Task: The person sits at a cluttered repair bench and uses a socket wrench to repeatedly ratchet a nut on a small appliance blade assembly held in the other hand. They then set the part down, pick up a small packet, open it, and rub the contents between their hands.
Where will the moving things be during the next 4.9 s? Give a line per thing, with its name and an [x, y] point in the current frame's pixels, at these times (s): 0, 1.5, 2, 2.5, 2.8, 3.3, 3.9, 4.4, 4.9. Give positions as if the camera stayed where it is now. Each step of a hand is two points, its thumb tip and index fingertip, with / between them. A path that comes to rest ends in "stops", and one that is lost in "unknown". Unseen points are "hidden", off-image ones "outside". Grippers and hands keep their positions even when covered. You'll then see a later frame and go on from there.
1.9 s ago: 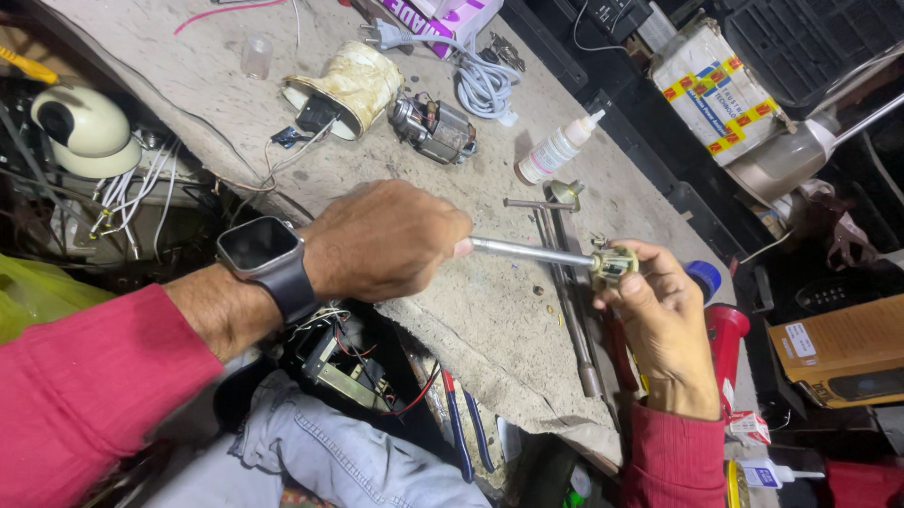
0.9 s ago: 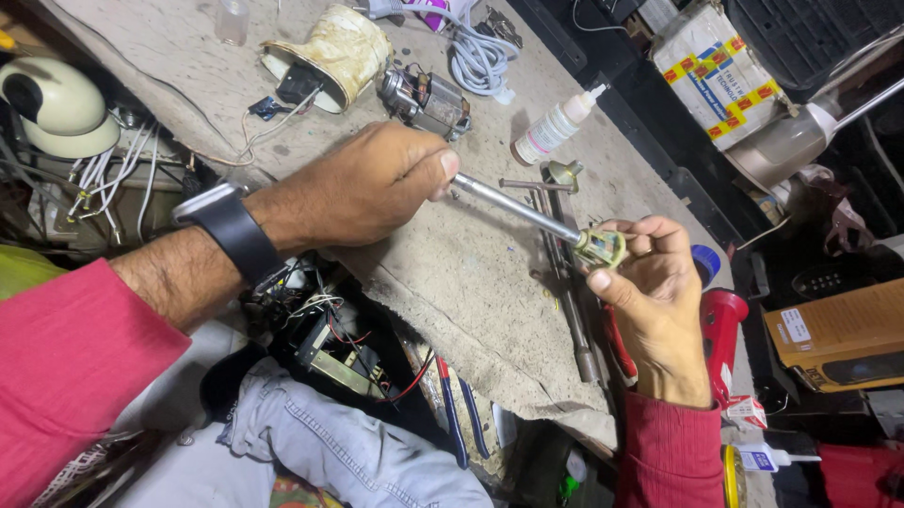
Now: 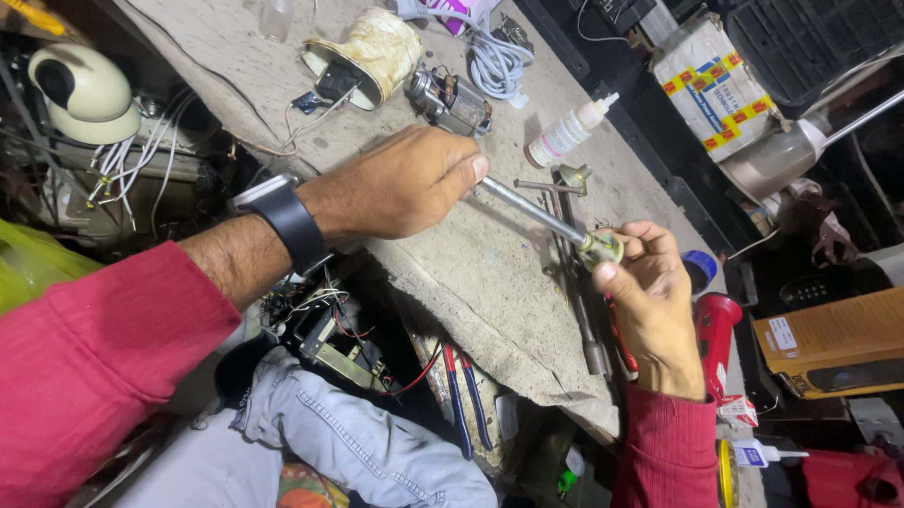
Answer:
metal blender shaft with blade guard: [544, 217] [547, 214] [577, 225] [576, 227] [590, 226] [588, 231] [595, 237] [602, 240] [605, 235]
left hand: [484, 165]/[447, 192] [474, 157]/[445, 190] [469, 327]/[428, 265] [449, 337]/[440, 312] [445, 339]/[435, 336] [518, 324]/[480, 303] [528, 249]/[552, 196] [518, 237]/[534, 199] [523, 232]/[515, 217]
right hand: [607, 268]/[628, 230] [608, 274]/[619, 232] [661, 272]/[673, 238] [658, 267]/[670, 234] [676, 261]/[681, 235] [688, 258]/[680, 238] [693, 257]/[678, 238] [709, 254]/[691, 234] [712, 250]/[695, 231]

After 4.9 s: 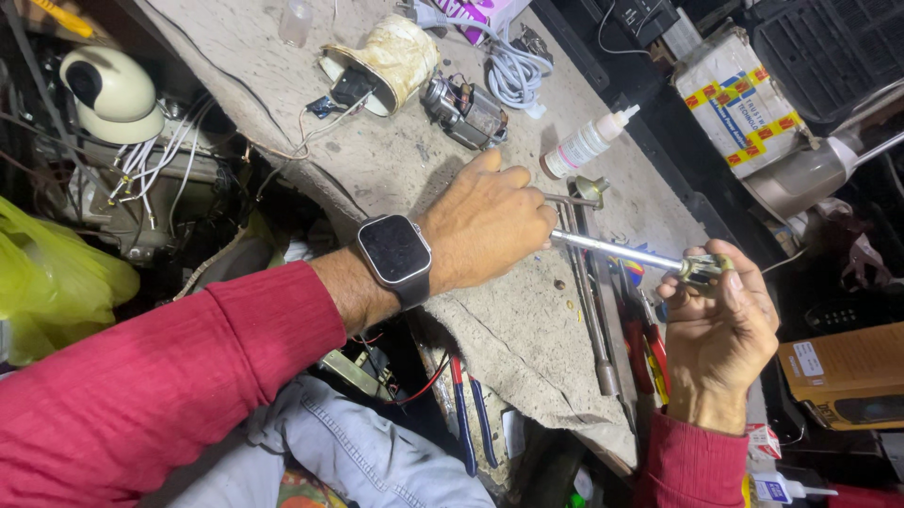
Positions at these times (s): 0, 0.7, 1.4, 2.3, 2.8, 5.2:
left hand: [536, 246]/[527, 230] [536, 254]/[522, 244] [513, 242]/[511, 252] [533, 239]/[539, 235] [561, 222]/[535, 219] unknown
right hand: [735, 271]/[717, 250] [734, 285]/[724, 252] [728, 269]/[705, 246] [729, 254]/[686, 278] [680, 279]/[693, 254] outside

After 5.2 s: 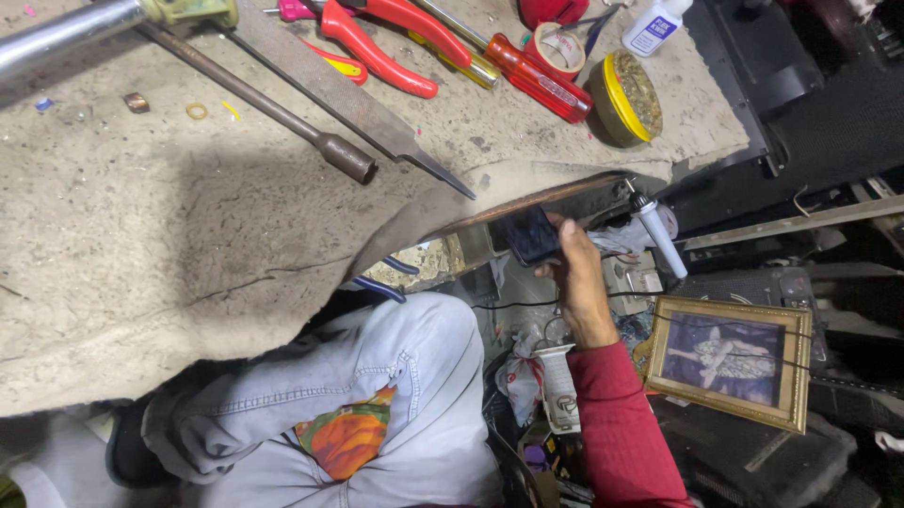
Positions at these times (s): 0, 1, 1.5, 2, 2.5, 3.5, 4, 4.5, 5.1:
metal blender shaft with blade guard: hidden hidden [80, 68] outside outside outside outside outside outside
black mobile phone: [530, 234] [532, 239] [499, 225] hidden hidden hidden hidden hidden hidden
right hand: [571, 226]/[545, 219] [520, 253]/[568, 224] [509, 227]/[524, 213] outside outside outside outside outside outside

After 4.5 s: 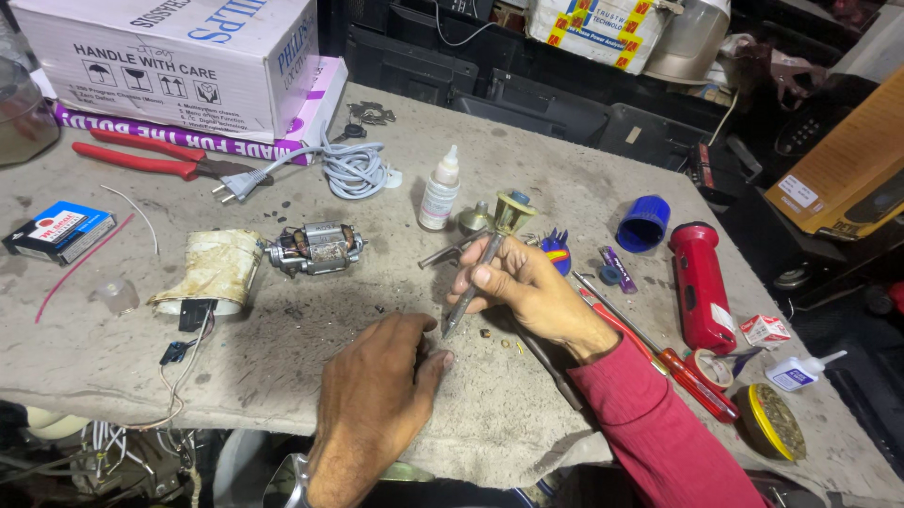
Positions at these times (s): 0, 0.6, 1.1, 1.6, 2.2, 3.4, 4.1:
metal blender shaft with blade guard: [483, 264] [484, 262] [465, 245] [477, 247] [475, 235] [485, 227] [428, 242]
left hand: [445, 358]/[429, 321] [446, 357]/[428, 325] [424, 271]/[402, 216] [408, 255]/[417, 229] [381, 226]/[412, 253] [408, 246]/[397, 203] [374, 217]/[344, 170]
right hand: [477, 271]/[464, 264] [474, 275]/[464, 260] [475, 270]/[449, 266] [537, 239]/[528, 223] [554, 215]/[553, 217] [561, 208]/[560, 238] [478, 288]/[493, 308]

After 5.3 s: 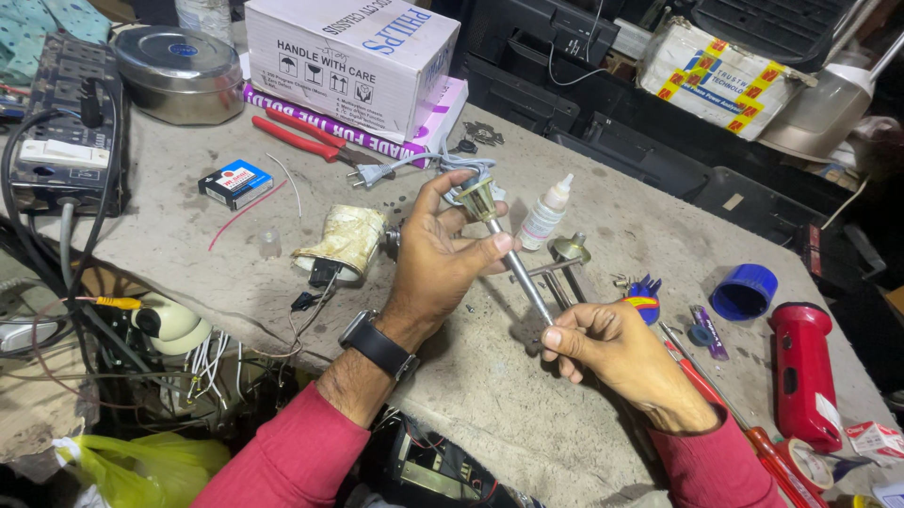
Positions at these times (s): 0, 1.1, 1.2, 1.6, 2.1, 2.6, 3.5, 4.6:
metal blender shaft with blade guard: [514, 264] [507, 266] [508, 264] [516, 266] [523, 258] [519, 256] [523, 252] [511, 319]
small blue and white carton: [234, 182] [234, 182] [234, 182] [234, 182] [234, 182] [234, 182] [234, 182] [398, 198]
left hand: [504, 238]/[471, 172] [492, 223]/[475, 184] [493, 223]/[475, 186] [499, 226]/[477, 199] [496, 224]/[473, 190] [494, 220]/[469, 185] [495, 215]/[466, 194] [356, 230]/[342, 225]
right hand: [547, 334]/[546, 348] [536, 354]/[542, 366] [541, 345]/[544, 354] [552, 330]/[549, 314] [567, 312]/[561, 315] [565, 313]/[564, 312] [584, 304]/[580, 322] [609, 314]/[626, 276]

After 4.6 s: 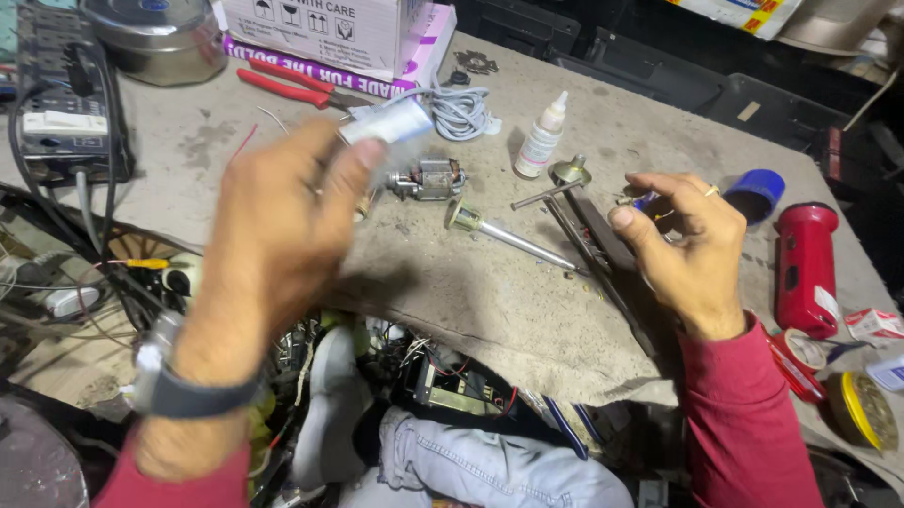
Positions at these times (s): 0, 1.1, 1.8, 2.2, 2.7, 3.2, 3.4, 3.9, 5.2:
small blue and white carton: [388, 127] [490, 505] [629, 502] [525, 467] [694, 267] [667, 258] stops
small white and pink paper packet: hidden hidden hidden [471, 453] [484, 418] [512, 379] [507, 381] [511, 388] [470, 296]
left hand: [351, 161]/[337, 160] outside [455, 445]/[484, 433] [452, 427]/[489, 430] [463, 413]/[487, 408] [493, 368]/[511, 375] [491, 369]/[509, 378] [494, 371]/[508, 383] [484, 294]/[478, 292]
right hand: [606, 225]/[622, 186] [519, 438]/[489, 469] [685, 465]/[660, 455] [529, 431]/[532, 434] [745, 253]/[741, 248] [541, 387]/[530, 384] [532, 377]/[523, 380] [519, 403]/[537, 381] [619, 379]/[614, 370]

